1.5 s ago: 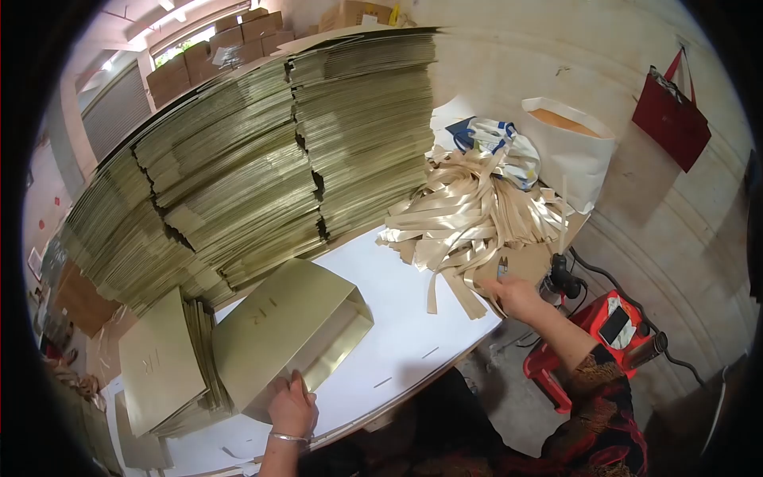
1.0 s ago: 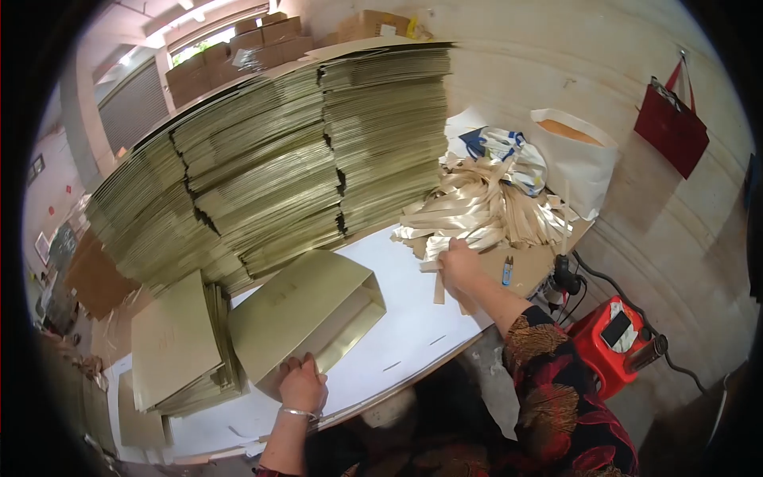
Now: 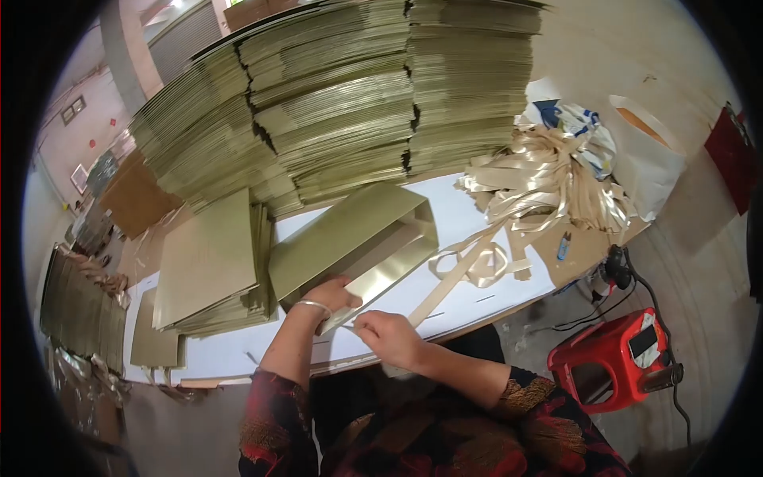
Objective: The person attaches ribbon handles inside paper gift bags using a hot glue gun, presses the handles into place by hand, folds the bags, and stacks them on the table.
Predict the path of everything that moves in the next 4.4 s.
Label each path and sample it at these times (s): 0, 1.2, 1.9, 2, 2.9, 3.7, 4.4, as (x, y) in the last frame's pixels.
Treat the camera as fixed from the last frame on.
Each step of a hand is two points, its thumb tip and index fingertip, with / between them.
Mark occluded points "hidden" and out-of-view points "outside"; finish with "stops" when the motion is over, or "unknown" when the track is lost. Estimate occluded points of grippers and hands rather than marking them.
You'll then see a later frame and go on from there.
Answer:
champagne satin ribbon handle: (439, 293) (424, 314) (421, 313) (420, 313) (435, 384) (396, 389) (391, 380)
left hand: (359, 305)/(346, 280) (357, 301)/(355, 297) (361, 301)/(359, 297) (359, 300)/(355, 295) (342, 307)/(338, 296) (385, 285)/(381, 271) (387, 276)/(383, 276)
right hand: (361, 329)/(356, 324) (362, 323)/(363, 327) (360, 316)/(361, 325) (358, 320)/(360, 333) (625, 470)/(620, 466) (399, 296)/(406, 302) (393, 297)/(396, 304)

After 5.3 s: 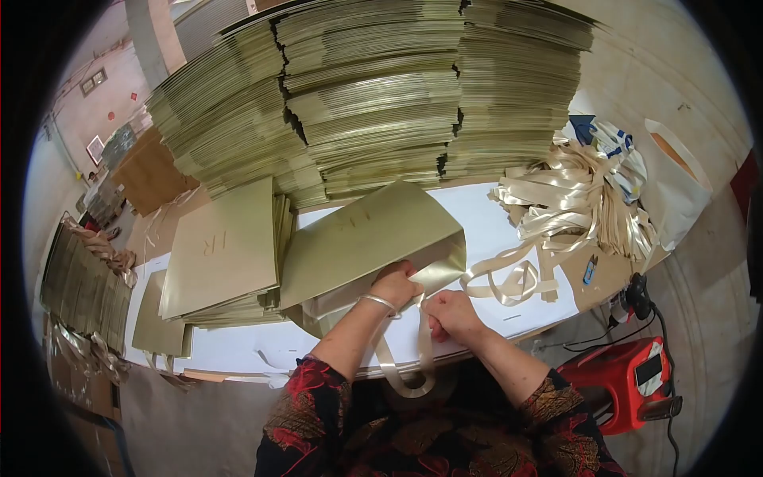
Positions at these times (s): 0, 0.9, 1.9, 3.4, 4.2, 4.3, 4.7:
black and red hot glue gun: (637, 296) (637, 296) (637, 296) (615, 322) (481, 328) stops
left hand: (420, 289)/(413, 279) (343, 314)/(336, 309) (430, 315)/(439, 287) (435, 324)/(426, 294) (423, 304)/(428, 305) (423, 309)/(428, 309) (380, 336)/(385, 325)
right hand: (426, 303)/(429, 316) (438, 275)/(437, 264) (462, 313)/(463, 308) (598, 365)/(599, 322) (474, 373)/(473, 356) (477, 373)/(477, 355) (482, 371)/(481, 354)

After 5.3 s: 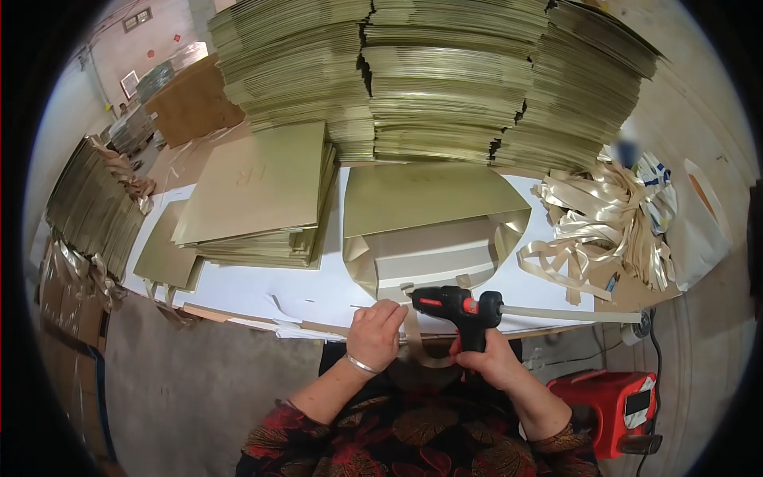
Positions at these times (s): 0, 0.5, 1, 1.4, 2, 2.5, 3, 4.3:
open gold paper gift bag: (432, 227) (431, 223) (432, 223) (432, 223) (434, 224) (431, 219) (431, 217) (443, 205)
black and red hot glue gun: (464, 311) (465, 306) (457, 282) (431, 281) (489, 285) (655, 308) (646, 327) (646, 327)
left hand: (395, 327)/(405, 313) (393, 326)/(402, 313) (395, 326)/(404, 314) (394, 326)/(403, 314) (396, 326)/(404, 317) (398, 288)/(405, 282) (352, 280)/(347, 273) (489, 281)/(479, 245)
right hand: (457, 357)/(457, 348) (461, 353)/(459, 337) (446, 333)/(443, 315) (420, 326)/(428, 308) (500, 326)/(511, 282) (634, 330)/(648, 311) (652, 312)/(668, 302) (507, 249)/(507, 246)

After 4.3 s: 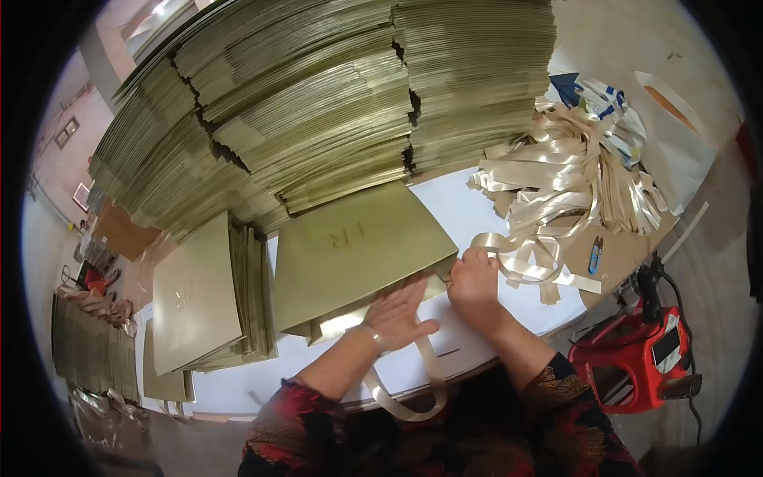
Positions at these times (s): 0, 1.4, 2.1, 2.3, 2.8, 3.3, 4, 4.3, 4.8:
open gold paper gift bag: (361, 258) (368, 327) (370, 318) (347, 326) (336, 257) (350, 282) (364, 295) (366, 293) (348, 278)
champagne satin ribbon handle: (416, 415) (416, 415) (403, 425) (374, 382) (260, 119) (325, 236) (317, 251) stops
champagne satin ribbon handle: (516, 259) (516, 259) (539, 244) (573, 125) (560, 219) (505, 333) (460, 361) (459, 360) (461, 374)
left hand: (437, 324)/(419, 282) (361, 422)/(328, 379) (404, 333)/(402, 327) (379, 336)/(386, 328) (316, 325)/(305, 317) (355, 329)/(338, 322) (368, 348)/(364, 344) (370, 351)/(365, 343) (351, 352)/(348, 333)
right hand: (453, 273)/(453, 269) (475, 351)/(479, 344) (592, 201)/(593, 211) (609, 19)/(598, 12) (565, 150)/(563, 139) (408, 364)/(407, 365) (374, 375)/(372, 381) (370, 378)/(371, 382) (388, 450)/(395, 442)

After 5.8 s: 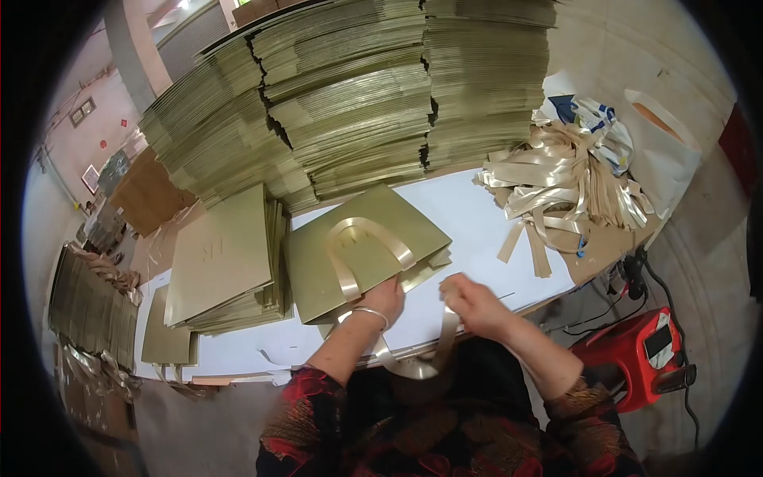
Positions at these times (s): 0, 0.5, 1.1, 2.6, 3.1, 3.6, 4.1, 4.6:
champagne satin ribbon handle: (351, 222) (351, 222) (351, 222) (351, 222) (351, 222) (351, 222) (411, 296) (376, 202)
champagne satin ribbon handle: (415, 370) (402, 390) (396, 375) stops
left hand: (397, 283)/(390, 263) (402, 276)/(399, 264) (403, 278)/(400, 260) (342, 293)/(338, 277) (351, 334)/(353, 327) (402, 311)/(407, 294) (420, 320)/(428, 298) (419, 313)/(421, 298)
right hand: (446, 299)/(444, 292) (412, 295)/(419, 302) (401, 295)/(412, 300) (420, 248)/(416, 238) (445, 277)/(445, 274) (445, 305)/(446, 301) (392, 302)/(369, 289) (370, 173)/(383, 186)

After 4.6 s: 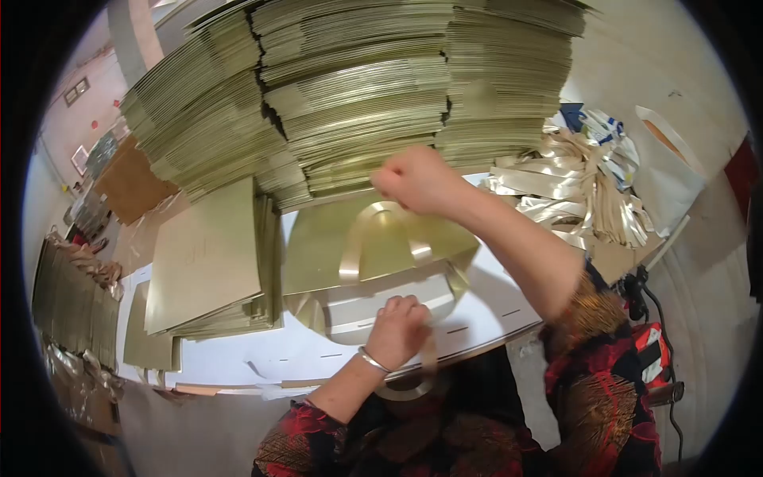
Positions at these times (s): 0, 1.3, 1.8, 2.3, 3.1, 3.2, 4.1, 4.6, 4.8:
open gold paper gift bag: (376, 262) (359, 260) (357, 259) (356, 259) (356, 262) (357, 260) (352, 262) stops
champagne satin ribbon handle: (381, 207) (345, 211) stops
black and red hot glue gun: (633, 292) (600, 293) (463, 308) (470, 308) (408, 327) (411, 330) (423, 326) (376, 317) (409, 307)
left hand: (421, 330)/(425, 314) (398, 295)/(399, 294) (400, 290)/(400, 294) (402, 311)/(404, 310) (340, 360)/(351, 347) (341, 362)/(351, 348) (345, 370)/(348, 360) (347, 376)/(349, 365) (348, 377)/(349, 367)
right hand: (382, 178)/(395, 193) (602, 337)/(588, 312) (458, 350)/(457, 336) (461, 351)/(464, 336) (408, 370)/(407, 358) (409, 373)/(410, 361) (427, 374)/(416, 353) (376, 359)/(373, 349) (401, 353)/(402, 337)

